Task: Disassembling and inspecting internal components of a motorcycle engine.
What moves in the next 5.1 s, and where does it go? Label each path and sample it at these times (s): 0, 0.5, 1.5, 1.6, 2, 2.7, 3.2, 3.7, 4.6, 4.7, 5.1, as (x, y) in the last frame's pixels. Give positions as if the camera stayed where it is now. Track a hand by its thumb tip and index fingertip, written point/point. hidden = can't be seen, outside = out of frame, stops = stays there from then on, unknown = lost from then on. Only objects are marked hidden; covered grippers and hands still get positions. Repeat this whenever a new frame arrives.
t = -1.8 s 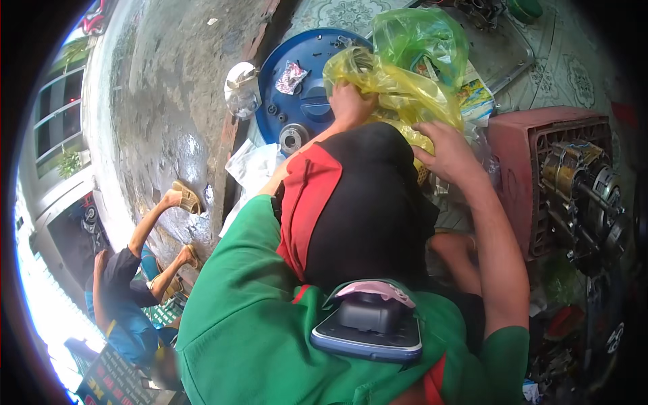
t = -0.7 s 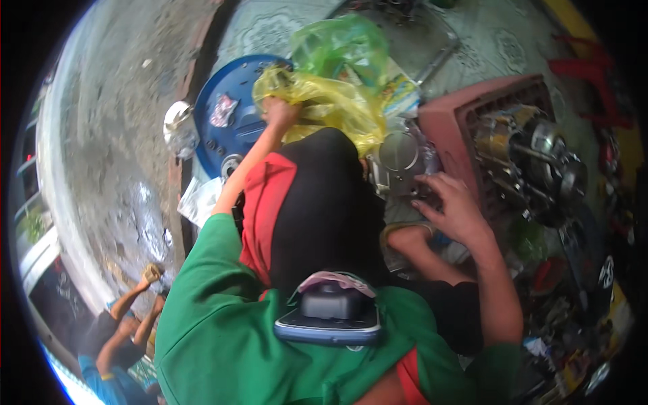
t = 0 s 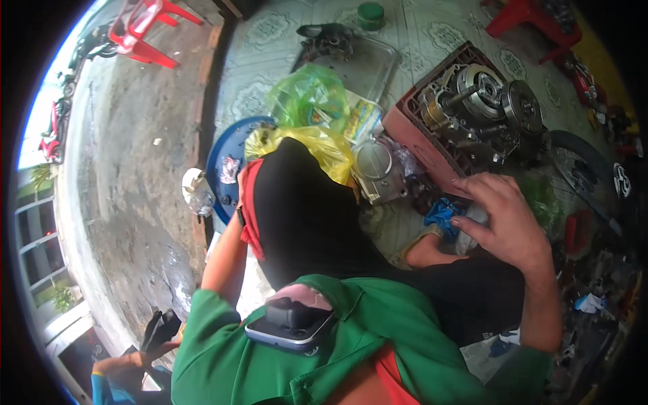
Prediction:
small blue bearing box: hidden (330, 54) (472, 147) (471, 148) (461, 155) (468, 143) (466, 139) (470, 139) (472, 136) stops
left hand: (258, 165)/(263, 161) (305, 57)/(316, 38) (476, 171)/(487, 126) (475, 173)/(485, 125) (462, 173)/(475, 147) (468, 162)/(474, 131) (464, 161)/(465, 131) (469, 158)/(474, 128) (473, 159)/(479, 126) (476, 156)/(480, 123) (471, 143)/(474, 124)
right hand: (466, 221)/(466, 183) (457, 163)/(455, 123) (489, 169)/(489, 156) (489, 169)/(489, 156) (468, 177)/(469, 170) (482, 155)/(481, 150) (482, 146)/(482, 146) (480, 144)/(480, 146) (482, 143)/(483, 140) (483, 141)/(484, 136) (489, 140)/(489, 130)

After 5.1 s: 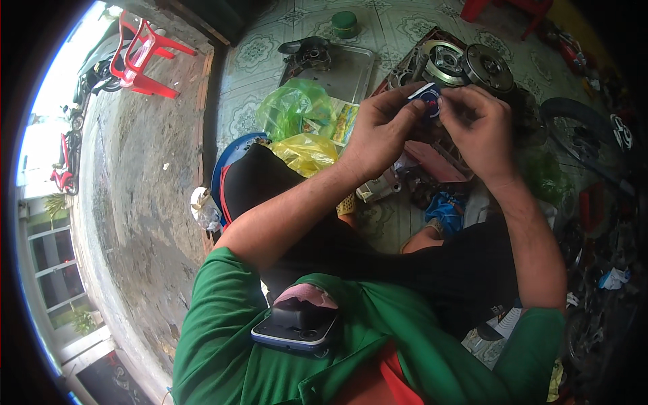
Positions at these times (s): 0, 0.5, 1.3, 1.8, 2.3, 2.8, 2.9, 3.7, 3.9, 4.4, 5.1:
small blue bearing box: (426, 99) (424, 100) (426, 101) (426, 102) (421, 95) (424, 95) (425, 95) (418, 89) (416, 90) (415, 82) (434, 92)
left hand: (425, 109)/(430, 92) (425, 115)/(427, 96) (427, 116)/(427, 97) (428, 115)/(426, 91) (423, 103)/(419, 89) (426, 107)/(427, 97) (428, 106)/(430, 104) (414, 85)/(420, 94) (413, 91)/(419, 101) (417, 89)/(421, 95) (430, 92)/(430, 97)
right hand: (446, 102)/(445, 93) (444, 105)/(444, 95) (445, 108)/(444, 100) (445, 108)/(444, 100) (447, 104)/(442, 92) (436, 112)/(443, 102) (434, 111)/(444, 106) (438, 101)/(438, 91) (435, 105)/(435, 98) (435, 102)/(437, 95) (457, 100)/(467, 102)

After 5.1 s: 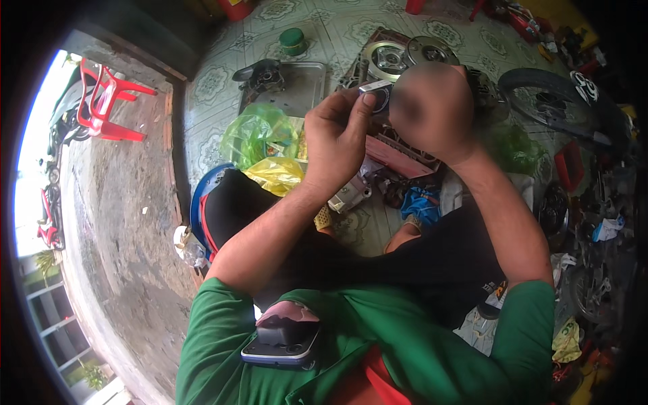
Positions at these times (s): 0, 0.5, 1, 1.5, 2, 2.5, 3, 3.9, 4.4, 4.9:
small blue bearing box: (377, 96) (371, 93) (382, 93) (372, 95) (385, 99) (377, 97) (384, 104) (312, 93) (311, 81) (310, 68)
orange-handled scissors: hidden hidden hidden hidden hidden hidden hidden hidden (386, 189) (392, 202)
left hand: (372, 98)/(374, 101) (370, 97)/(374, 103) (381, 104)/(381, 106) (365, 94)/(371, 101) (382, 106)/(380, 111) (368, 95)/(371, 101) (387, 117)/(378, 116) (340, 88)/(340, 81) (301, 50)/(301, 41) (309, 68)/(308, 57)
right hand: (401, 99)/(410, 98) (391, 106)/(394, 100) (394, 108)/(405, 101) (396, 105)/(396, 97) (397, 114)/(405, 104) (404, 108)/(403, 98) (395, 117)/(401, 107) (380, 153)/(377, 137) (380, 200)/(382, 191) (386, 187)/(393, 180)

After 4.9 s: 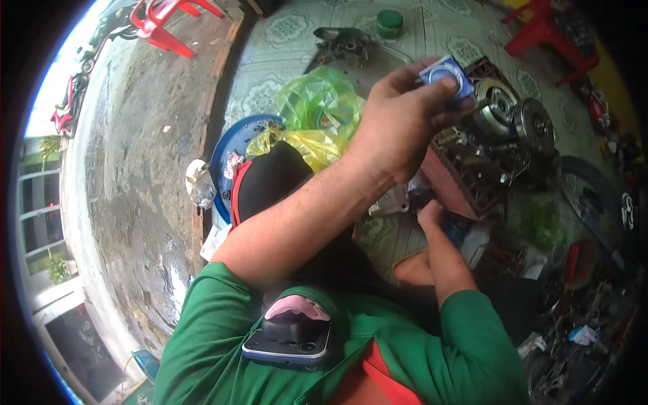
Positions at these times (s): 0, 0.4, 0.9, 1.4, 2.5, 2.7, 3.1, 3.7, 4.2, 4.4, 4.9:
small blue bearing box: (447, 81) (469, 84) (480, 101) (489, 129) (491, 160) (488, 161) (488, 156) (456, 124) (479, 167) (476, 172) (482, 185)
orange-handled scissors: (419, 219) (418, 230) (496, 200) (495, 194) (487, 194) (481, 195) (483, 183) (443, 213) (416, 231) stops
left hand: (452, 82)/(445, 66) (472, 88)/(468, 70) (482, 108)/(479, 81) (488, 129)/(492, 105) (492, 159)/(499, 143) (492, 162)/(498, 152) (487, 153)/(493, 141) (452, 129)/(452, 121) (470, 158)/(476, 164) (465, 157)/(480, 165) (476, 159)/(488, 166)
right hand: (419, 205)/(428, 201) (413, 233)/(423, 230) (482, 229)/(472, 234) (533, 223)/(472, 239) (521, 206)/(467, 229) (521, 207)/(467, 222) (518, 207)/(469, 231) (446, 224)/(454, 214) (487, 188)/(487, 180) (485, 188)/(483, 180) (496, 202)/(500, 198)

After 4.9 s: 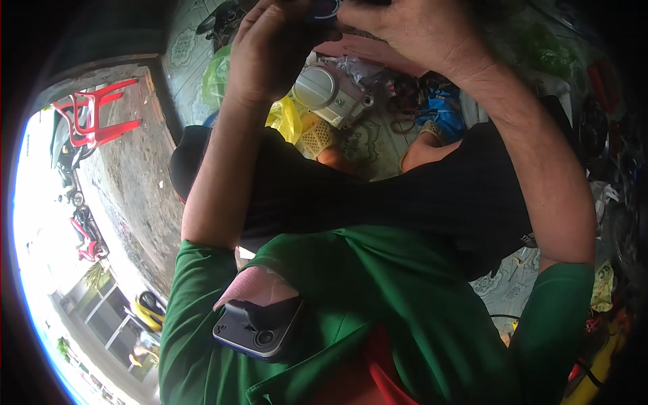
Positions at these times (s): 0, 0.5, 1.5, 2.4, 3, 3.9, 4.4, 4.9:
small blue bearing box: (323, 10) (336, 13) (313, 12) (338, 48) (193, 34) outside (168, 32) (166, 34)
blue rag: (439, 109) (439, 109) (439, 109) (439, 109) (426, 119) (582, 66) outside outside
left hand: outside outside (275, 1)/outside (314, 22)/(344, 31) (173, 28)/(198, 13) outside (145, 23)/(174, 6) (149, 19)/(175, 6)
right hand: (346, 8)/(354, 2) (360, 14)/(347, 2) (330, 16)/(337, 4) (355, 11)/outside (429, 106)/(439, 110) unknown

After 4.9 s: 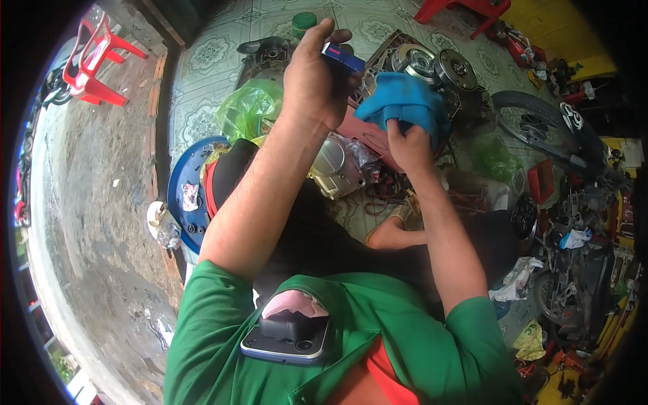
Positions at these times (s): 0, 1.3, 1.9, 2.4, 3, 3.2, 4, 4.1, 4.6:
small blue bearing box: (343, 58) (422, 132) (452, 172) (434, 200) hidden hidden hidden hidden hidden
blue rag: (405, 103) (428, 205) stops
small steel ball bearing: hidden hidden (398, 135) (422, 134) (423, 143) (429, 143) (430, 135) (431, 135) (431, 129)
clear plastic bearing wrapper: hidden hidden (397, 132) (424, 132) (425, 139) (430, 137) (431, 126) (432, 125) (419, 126)
left hand: (324, 23)/(345, 36) (422, 142)/(422, 134) (393, 121)/(407, 121) (417, 128)/(417, 121) (425, 133)/(424, 136) (423, 128)/(424, 139) (423, 121)/(426, 135) (424, 119)/(427, 131) (414, 114)/(414, 124)
right hand: (388, 108)/(391, 104) (424, 150)/(436, 125) (455, 159)/(452, 155) (444, 150)/(442, 141) (434, 151)/(434, 152) (433, 151)/(433, 151) (440, 138)/(443, 132) (441, 138)/(443, 130) (442, 133)/(435, 128)

